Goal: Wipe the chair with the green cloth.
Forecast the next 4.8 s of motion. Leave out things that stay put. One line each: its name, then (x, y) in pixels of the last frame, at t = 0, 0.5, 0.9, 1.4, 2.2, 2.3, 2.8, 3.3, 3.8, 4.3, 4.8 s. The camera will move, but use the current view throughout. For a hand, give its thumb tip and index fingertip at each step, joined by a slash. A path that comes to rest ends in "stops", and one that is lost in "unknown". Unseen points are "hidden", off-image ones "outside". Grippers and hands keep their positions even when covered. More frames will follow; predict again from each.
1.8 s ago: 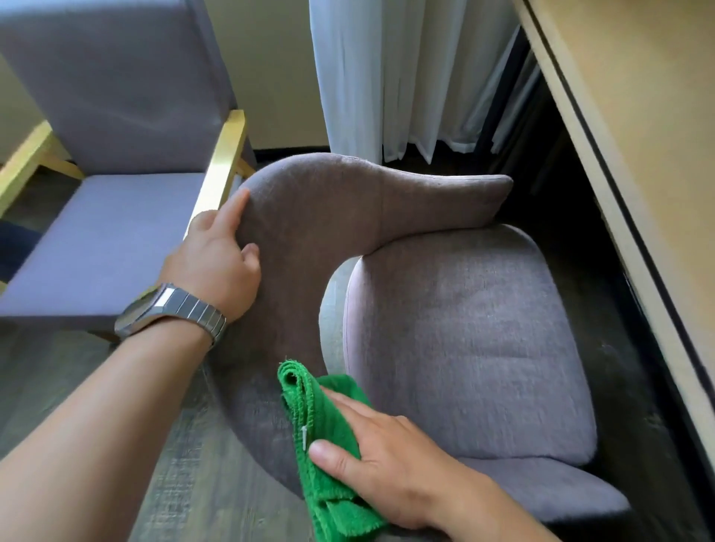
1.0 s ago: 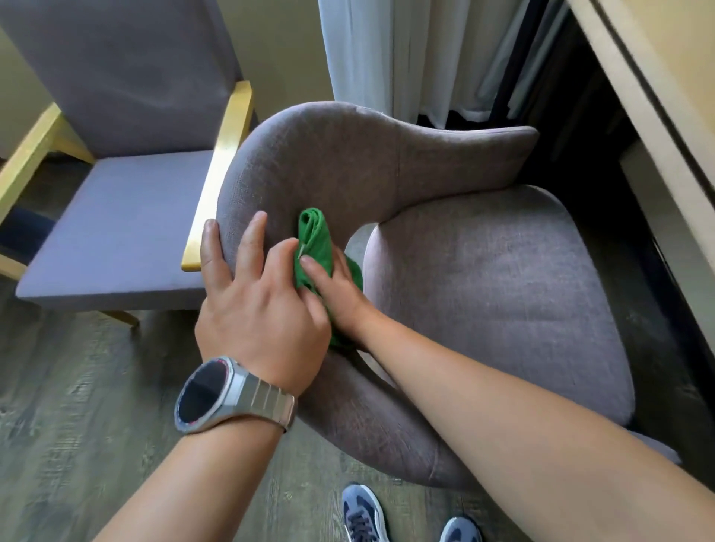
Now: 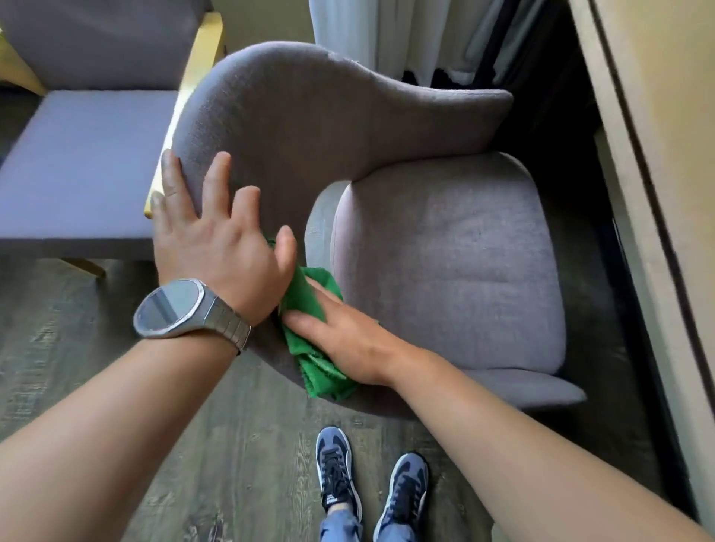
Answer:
green cloth: (313, 330) (482, 379) (517, 374) (390, 354) (383, 281) (380, 284) (391, 196) (486, 190) (526, 253) (523, 282) (481, 256)
left hand: (283, 228)/(251, 196) (291, 230)/(267, 222) (288, 233)/(267, 219) (289, 240)/(277, 231) (356, 119)/(340, 91) (347, 106)/(325, 69) (353, 107)/(323, 78) (396, 179)/(412, 126) (397, 169)/(413, 124) (406, 162)/(420, 116) (405, 163)/(419, 118)
right hand: (284, 310)/(281, 268) (434, 369)/(441, 365) (470, 356)/(501, 356) (360, 335)/(363, 343) (357, 323)/(347, 304) (357, 327)/(344, 301) (362, 219)/(364, 186) (443, 193)/(469, 166) (485, 243)/(521, 227) (484, 253)/(518, 251) (445, 243)/(485, 227)

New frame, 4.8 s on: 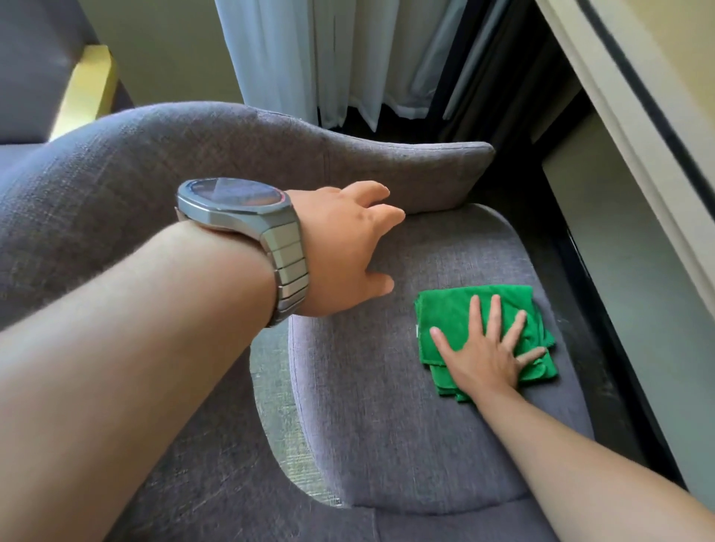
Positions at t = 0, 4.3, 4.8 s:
green cloth: (480, 339) (301, 157) (372, 178)
left hand: (396, 274)/(405, 201) (318, 120)/(340, 129) (377, 161)/(389, 171)
right hand: (436, 328)/(477, 299) (324, 111)/(330, 119) (425, 173)/(421, 184)

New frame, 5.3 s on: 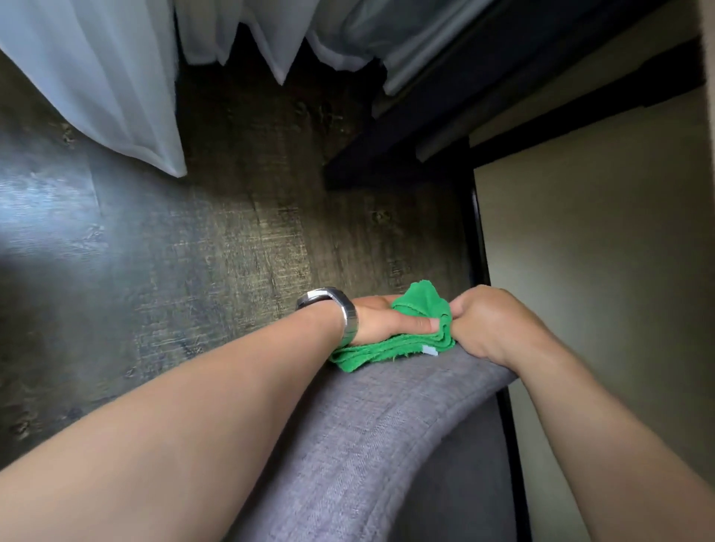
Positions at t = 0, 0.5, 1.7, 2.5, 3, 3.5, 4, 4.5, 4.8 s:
green cloth: (408, 327) (333, 383) outside hidden hidden outside hidden hidden hidden
left hand: (447, 327)/(438, 313) (365, 397)/(365, 373) outside unknown
right hand: (458, 327)/(452, 339) (441, 317)/(422, 325) (205, 521)/(208, 481) outside unknown

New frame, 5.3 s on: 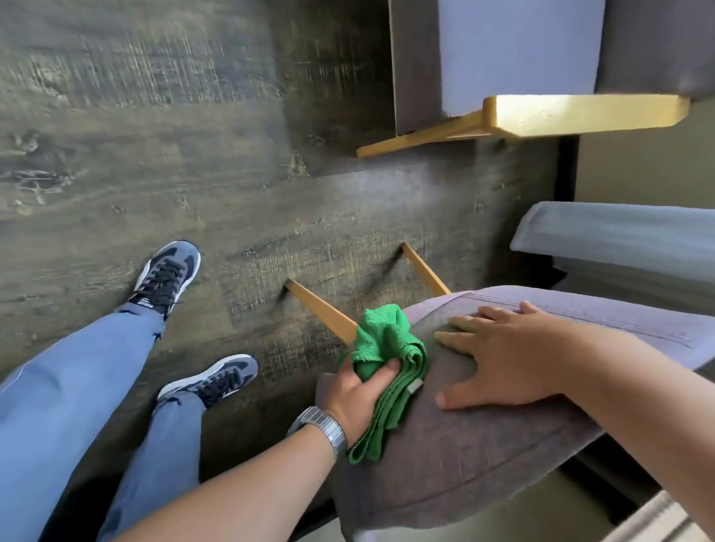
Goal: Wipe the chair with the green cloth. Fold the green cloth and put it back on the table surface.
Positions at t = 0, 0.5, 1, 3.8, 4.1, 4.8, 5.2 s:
green cloth: (388, 369) (337, 395) (425, 482) hidden hidden hidden hidden
left hand: (401, 360)/(396, 356) (351, 385)/(348, 380) (458, 541)/(410, 426) unknown
right hand: (432, 396)/(429, 329) (430, 416)/(425, 330) (435, 427)/(399, 362) unknown

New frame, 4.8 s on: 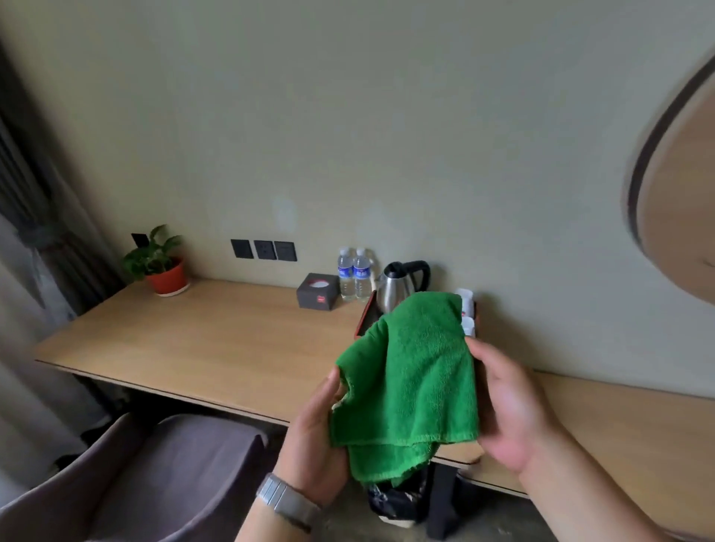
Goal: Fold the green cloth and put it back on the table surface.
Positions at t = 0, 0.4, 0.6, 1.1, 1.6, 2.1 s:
green cloth: (406, 386) (659, 396) (712, 407) (604, 358) (539, 369) (513, 381)
left hand: (345, 372)/(376, 366) (595, 355)/(620, 357) (651, 398)/(659, 384) (561, 338)/(563, 327) (513, 351)/(502, 343) (494, 366)/(487, 360)
right hand: (461, 338)/(429, 340) outside outside (633, 351)/(639, 345) (556, 366)/(559, 364) (528, 382)/(530, 378)

